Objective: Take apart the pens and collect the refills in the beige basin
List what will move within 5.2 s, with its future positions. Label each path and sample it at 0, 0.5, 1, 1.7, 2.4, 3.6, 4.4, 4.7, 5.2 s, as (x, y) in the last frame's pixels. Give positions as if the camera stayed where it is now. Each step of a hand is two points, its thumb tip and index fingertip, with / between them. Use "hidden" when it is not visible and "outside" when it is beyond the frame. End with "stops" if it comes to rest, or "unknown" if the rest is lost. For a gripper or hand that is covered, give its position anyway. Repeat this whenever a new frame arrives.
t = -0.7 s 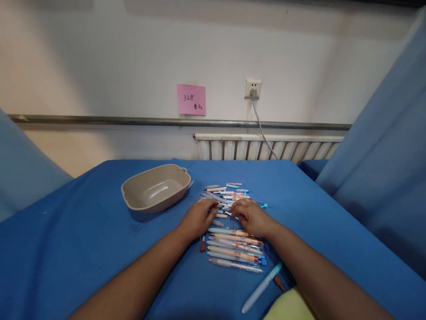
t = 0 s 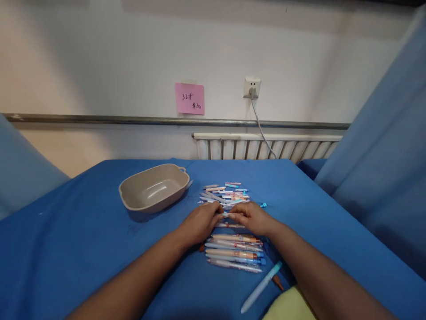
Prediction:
left hand: (223, 217)/(223, 218) (220, 209)/(222, 205) (220, 209)/(221, 197) (221, 214)/(226, 211) (206, 190)/(206, 182) (213, 198)/(216, 197) (213, 233)/(216, 230) (214, 226)/(213, 225) (204, 212)/(206, 210)
right hand: (230, 217)/(229, 222) (231, 213)/(230, 215) (232, 212)/(233, 214) (235, 217)/(234, 215) (231, 220)/(229, 222) (232, 216)/(230, 218) (236, 230)/(229, 227) (237, 232)/(235, 230) (251, 240)/(249, 235)

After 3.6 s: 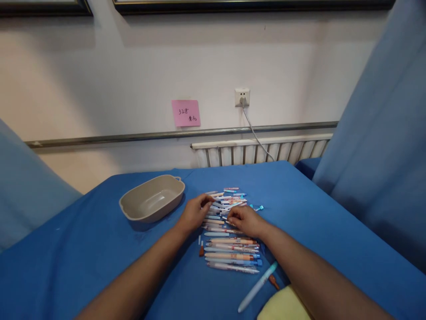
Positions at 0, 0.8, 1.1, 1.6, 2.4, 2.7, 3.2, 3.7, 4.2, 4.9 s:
left hand: (211, 204)/(215, 203) (212, 238)/(215, 234) (213, 231)/(212, 230) (203, 218)/(206, 216) (209, 223)/(213, 226) (208, 223)/(212, 224) (216, 231)/(221, 224) (216, 228)/(217, 214) (210, 221)/(216, 214) (212, 224)/(212, 209)
right hand: (231, 220)/(229, 222) (234, 234)/(228, 231) (235, 236)/(233, 234) (249, 243)/(247, 238) (240, 227)/(238, 224) (240, 223)/(240, 223) (229, 228)/(226, 229) (230, 223)/(229, 225) stops

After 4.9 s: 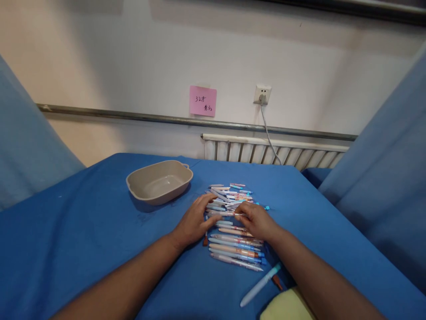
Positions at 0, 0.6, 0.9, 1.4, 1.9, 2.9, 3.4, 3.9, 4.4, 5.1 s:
cream patterned pen: (234, 230) (234, 230) (234, 230) (234, 230) (235, 232) (229, 212) (227, 216) (228, 215) (229, 214) (235, 212)
left hand: (219, 215)/(220, 200) (209, 204)/(211, 201) (215, 210)/(218, 205) (212, 209)/(215, 201) (221, 224)/(227, 220) (217, 211)/(220, 206) (215, 208)/(216, 200) (218, 211)/(220, 202) (218, 216)/(221, 202) (206, 198)/(206, 200)
right hand: (237, 217)/(236, 218) (245, 213)/(244, 213) (237, 219)/(236, 211) (241, 216)/(240, 213) (242, 232)/(237, 229) (237, 215)/(232, 215) (237, 219)/(232, 218) (237, 217)/(233, 218) (238, 216)/(234, 217) (245, 211)/(243, 213)

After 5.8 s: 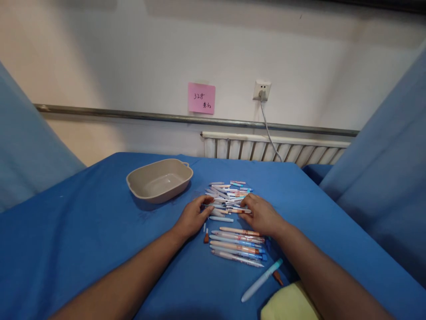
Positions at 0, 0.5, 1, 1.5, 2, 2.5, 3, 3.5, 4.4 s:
peach patterned pen: (239, 231) (231, 218) (228, 217) (228, 216) (229, 216) (232, 210) (232, 213) (234, 211) hidden
white printed pen: hidden hidden hidden hidden hidden (236, 236) (236, 236) (236, 236) (227, 218)
left hand: (212, 206)/(213, 200) (223, 220)/(226, 217) (220, 210)/(222, 209) (224, 218)/(224, 202) (217, 209)/(221, 201) (217, 213)/(223, 210) (224, 220)/(229, 210) (211, 211)/(215, 210) (222, 215)/(220, 223)
right hand: (243, 216)/(242, 209) (239, 221)/(235, 220) (236, 219)/(233, 219) (236, 219)/(235, 219) (236, 218)/(236, 219) (241, 213)/(240, 214) (237, 217)/(235, 217) (243, 214)/(241, 211) (234, 221)/(231, 222)

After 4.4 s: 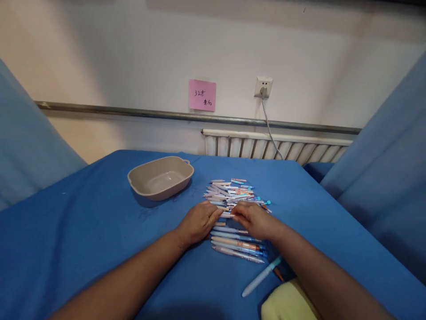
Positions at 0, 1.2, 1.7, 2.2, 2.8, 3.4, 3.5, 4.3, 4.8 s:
lavender patterned pen: (232, 229) (232, 229) (232, 229) (232, 229) (232, 229) (231, 224) (231, 218) (236, 212) hidden
left hand: (223, 212)/(221, 220) (220, 209)/(227, 208) (216, 204)/(221, 199) (218, 208)/(222, 200) (208, 197)/(209, 191) (226, 226)/(229, 215) (226, 226)/(230, 218) (211, 204)/(214, 203) (216, 210)/(218, 208)
right hand: (235, 218)/(231, 219) (236, 218)/(235, 217) (238, 215)/(238, 215) (236, 216)/(236, 215) (241, 217)/(242, 217) (244, 227)/(240, 226) (243, 224)/(239, 222) (245, 220)/(246, 221) (240, 218)/(242, 221)

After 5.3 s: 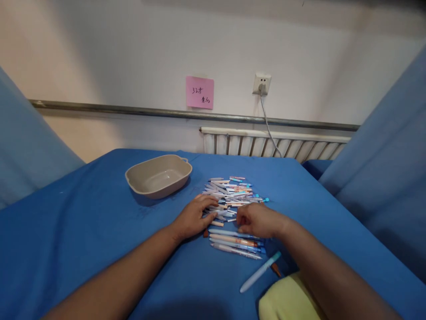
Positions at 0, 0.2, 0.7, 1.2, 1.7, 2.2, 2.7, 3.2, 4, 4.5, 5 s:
light blue pen: (233, 233) (231, 231) (229, 211) (227, 212) (228, 212) (228, 212) (225, 212) hidden hidden hidden hidden
cream and orange pen: (234, 239) (234, 239) (234, 239) (234, 239) (234, 239) (234, 239) (234, 239) (234, 239) (231, 220) (229, 215) (228, 211)
left hand: (217, 214)/(221, 208) (216, 214)/(221, 207) (220, 213)/(224, 210) (220, 210)/(222, 206) (219, 211)/(222, 197) (214, 206)/(219, 203) (213, 205)/(218, 199) (211, 202)/(214, 194) (225, 223)/(229, 221) (223, 214)/(224, 218) (223, 213)/(225, 208)
right hand: (241, 230)/(239, 225) (240, 233)/(235, 231) (234, 219)/(234, 223) (235, 213)/(236, 219) (234, 213)/(235, 218) (236, 214)/(237, 216) (237, 221)/(235, 210) (247, 217)/(244, 213) (237, 223)/(234, 223) (236, 219)/(239, 224) (234, 215)/(233, 217)

